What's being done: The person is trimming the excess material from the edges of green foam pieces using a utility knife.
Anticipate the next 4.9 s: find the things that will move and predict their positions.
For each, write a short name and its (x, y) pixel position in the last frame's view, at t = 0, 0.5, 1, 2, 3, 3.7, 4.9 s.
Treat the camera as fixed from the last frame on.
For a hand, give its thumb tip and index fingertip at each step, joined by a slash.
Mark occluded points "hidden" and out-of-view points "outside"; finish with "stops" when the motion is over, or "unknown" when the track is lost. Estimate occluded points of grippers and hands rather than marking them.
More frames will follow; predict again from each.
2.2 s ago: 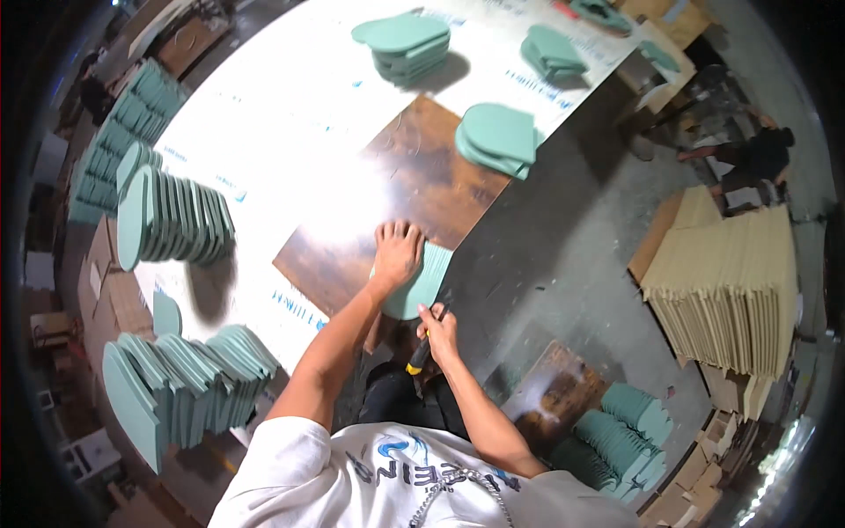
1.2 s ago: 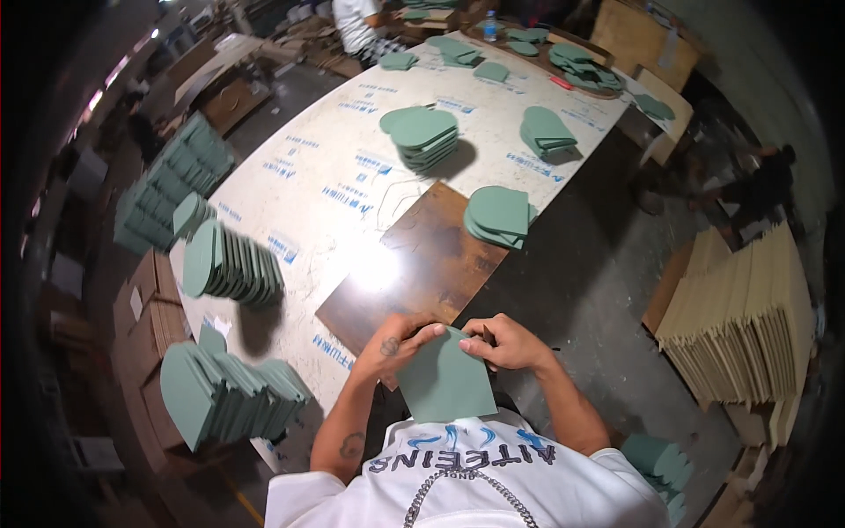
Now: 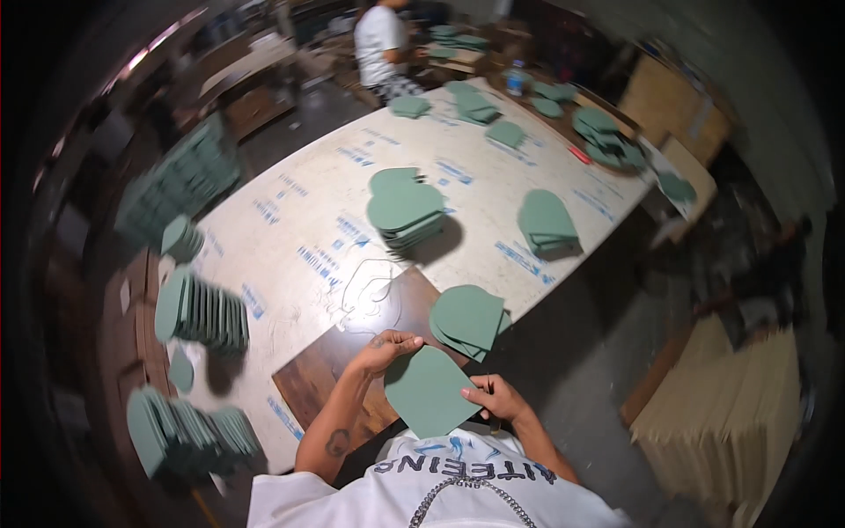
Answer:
yellow and black utility knife: (472, 402) (465, 352) (457, 353) hidden hidden (585, 330) (493, 325)
green arch-shaped foam piece: (430, 391) (397, 342) (391, 385) (377, 302) (386, 316) (508, 327) (556, 223)
green arch-shaped foam piece: (469, 315) (469, 315) (469, 315) (469, 315) (469, 315) (469, 315) (453, 330)
left hand: (426, 340)/(427, 351) (368, 387)/(377, 375) (364, 444)/(378, 431) (408, 368)/(409, 367) (381, 381)/(385, 379) (459, 330)/(473, 334) (445, 338)/(421, 330)
right hand: (463, 391)/(461, 398) (423, 329)/(429, 330) (415, 359)/(418, 351) (424, 291)/(417, 288) (426, 276)/(422, 276) (549, 305)/(552, 316) (494, 325)/(498, 310)

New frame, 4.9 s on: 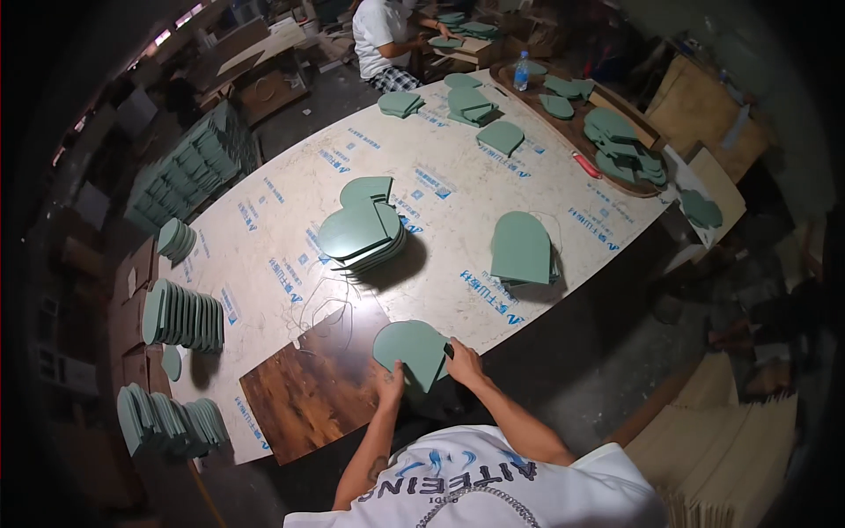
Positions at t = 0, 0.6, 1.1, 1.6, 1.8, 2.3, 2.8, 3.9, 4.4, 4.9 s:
yellow and black utility knife: (450, 352) (446, 407) (386, 518) (371, 466) (361, 439) (364, 446) (370, 450) (372, 435) (370, 425) (370, 401)
green arch-shaped foam piece: (413, 351) (400, 355) (345, 391) (348, 385) (353, 390) (352, 395) (348, 390) (348, 393) stops
left hand: (399, 361)/(377, 351) (361, 338)/(367, 337) (321, 377)/(311, 363) (337, 375)/(331, 356) (340, 380)/(337, 361) (336, 383)/(336, 363) (336, 381)/(335, 360) (335, 385)/(335, 364) (337, 387)/(324, 362) (339, 387)/(323, 363)
right hand: (450, 353)/(459, 336) (430, 376)/(450, 361) (395, 501)/(399, 493) (365, 473)/(377, 462) (357, 451)/(369, 440) (362, 458)/(369, 447) (367, 464)/(374, 452) (376, 449)/(375, 435) (374, 439)/(374, 425) (373, 413)/(374, 400)

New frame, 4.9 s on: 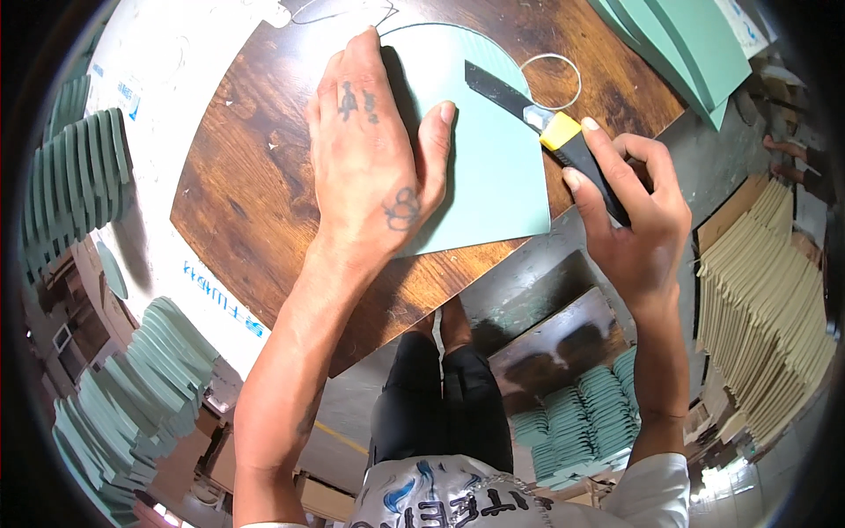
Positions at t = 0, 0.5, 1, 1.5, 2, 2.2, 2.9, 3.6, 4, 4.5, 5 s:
yellow and black utility knife: (561, 133) (551, 112) (570, 227) (582, 241) (583, 195) (585, 191) (584, 160) (578, 128) (567, 164) (562, 168) (573, 152)
green arch-shaped foam piece: (459, 143) (449, 143) (408, 137) (407, 135) (410, 132) (410, 133) (407, 132) (387, 127) (363, 132) (369, 112) (371, 132)
left hand: (440, 109)/(373, 30) (431, 134)/(370, 43) (390, 120)/(327, 67) (377, 110)/(330, 68) (379, 111)/(330, 71) (378, 116)/(329, 75) (375, 122)/(328, 80) (379, 112)/(344, 51) (454, 184)/(412, 115) (370, 169)/(300, 119) (346, 150)/(271, 139)
right hand: (575, 173)/(584, 126) (580, 151)/(568, 89) (566, 270)/(581, 214) (579, 278)/(588, 222) (583, 240)/(592, 173) (585, 231)/(592, 168) (587, 203)/(588, 132) (595, 168)/(579, 103) (579, 210)/(574, 143) (575, 212)/(570, 142) (582, 195)/(575, 128)

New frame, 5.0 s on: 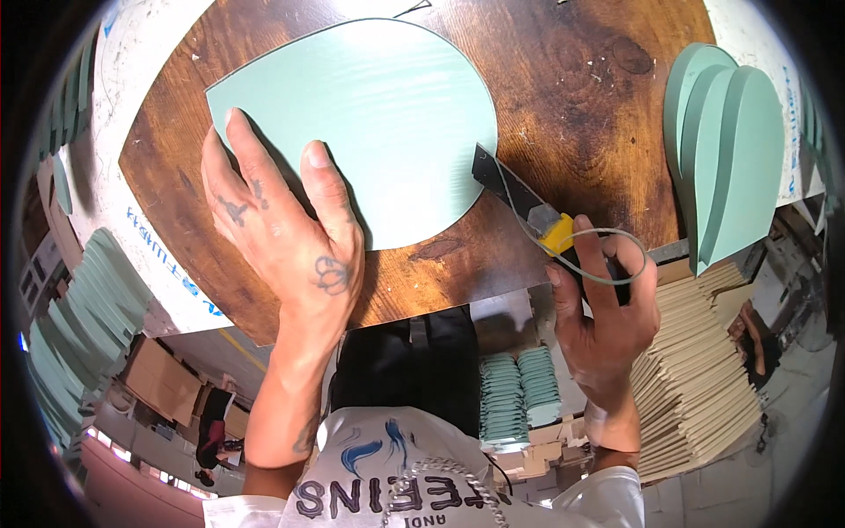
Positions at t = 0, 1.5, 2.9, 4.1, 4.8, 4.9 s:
yellow and black utility knife: (557, 235) (526, 220) (505, 193) (569, 288) (490, 341) (485, 338)
green arch-shaped foam piece: (357, 135) (339, 127) (340, 144) (362, 129) (415, 193) (424, 182)
left hand: (322, 150)/(239, 113) (279, 110)/(224, 83) (287, 93)/(282, 43) (469, 170)/(443, 53) (478, 203)/(481, 148) (472, 191)/(475, 140)
right hand: (545, 274)/(572, 220) (525, 260)/(538, 203) (505, 235)/(521, 167) (531, 301)/(541, 291) (512, 324)/(489, 308) (505, 317)/(487, 301)

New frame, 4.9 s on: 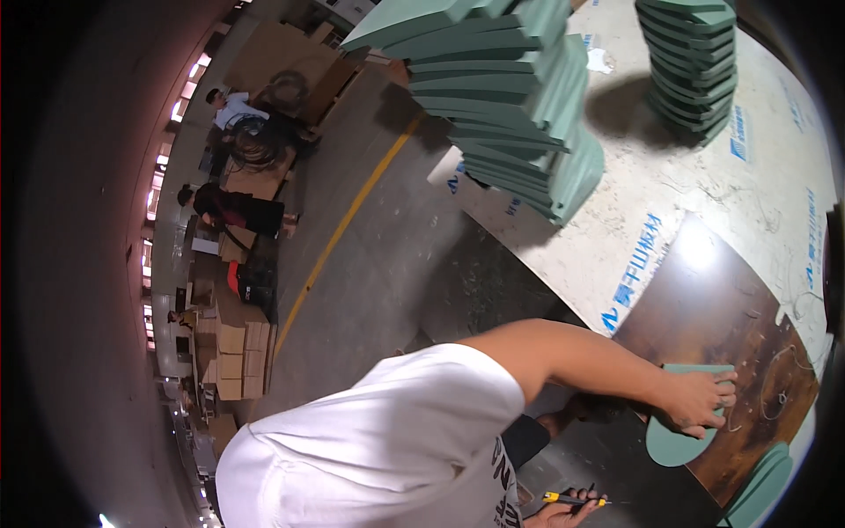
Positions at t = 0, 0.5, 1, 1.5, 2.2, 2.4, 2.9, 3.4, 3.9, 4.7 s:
yellow and black utility knife: (574, 500) (623, 493) (618, 490) (689, 478) (670, 512) (664, 522) outside outside (639, 499) (586, 476)
green arch-shaped foam piece: (687, 414) (668, 455) (672, 433) (670, 438) (672, 439) (669, 444) (670, 440) (664, 443) (678, 444) (672, 436)
left hand: (696, 438)/(716, 424) (690, 461)/(709, 445) (702, 439)/(720, 441) (700, 445)/(718, 446) (703, 448)/(722, 444) (703, 452)/(722, 451) (708, 439)/(721, 437) (694, 427)/(711, 423) (702, 448)/(725, 435) (711, 428)/(726, 430)
right hand: (604, 501)/(603, 486) (649, 491)/(648, 488) (647, 508)/(654, 491) (672, 487)/(694, 484) (599, 437)/(620, 433) (615, 464)/(639, 465) (674, 503)/(699, 481) (655, 499)/(687, 483) (636, 502)/(666, 490) (586, 432)/(597, 422)

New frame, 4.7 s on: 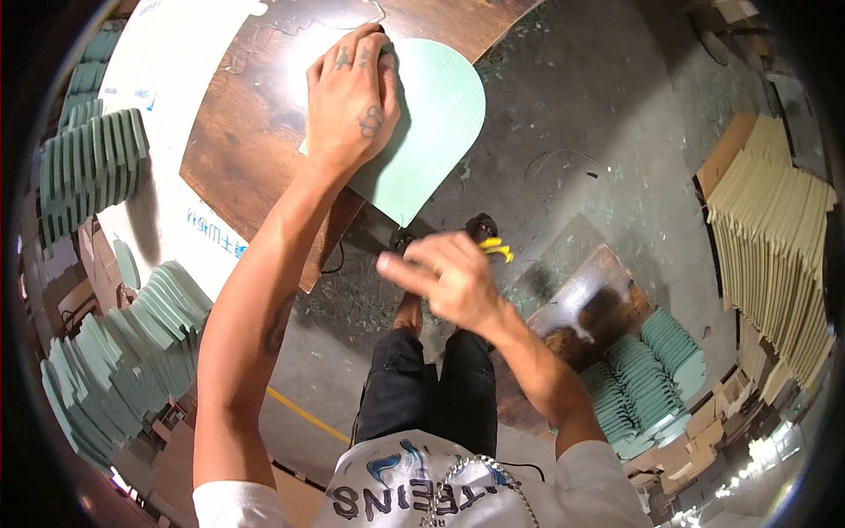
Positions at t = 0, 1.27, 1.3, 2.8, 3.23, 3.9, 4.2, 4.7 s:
yellow and black utility knife: (486, 248) hidden hidden hidden (505, 214) (453, 203) (399, 233) (450, 67)
green arch-shaped foam piece: (407, 127) (390, 142) (391, 141) (388, 145) (387, 147) (389, 139) (380, 149) (388, 159)
left hand: (384, 66)/(383, 37) (371, 106)/(351, 65) (372, 106)/(353, 64) (361, 109)/(345, 71) (361, 110)/(344, 72) (359, 111)/(327, 70) (368, 105)/(357, 72) (390, 110)/(390, 76)
right hand: (412, 268)/(383, 265) (458, 212)/(444, 182) (470, 196)/(464, 162) (468, 180)/(442, 151) (464, 192)/(426, 184) (450, 204)/(461, 171) (402, 252)/(402, 223) (462, 82)/(452, 55)

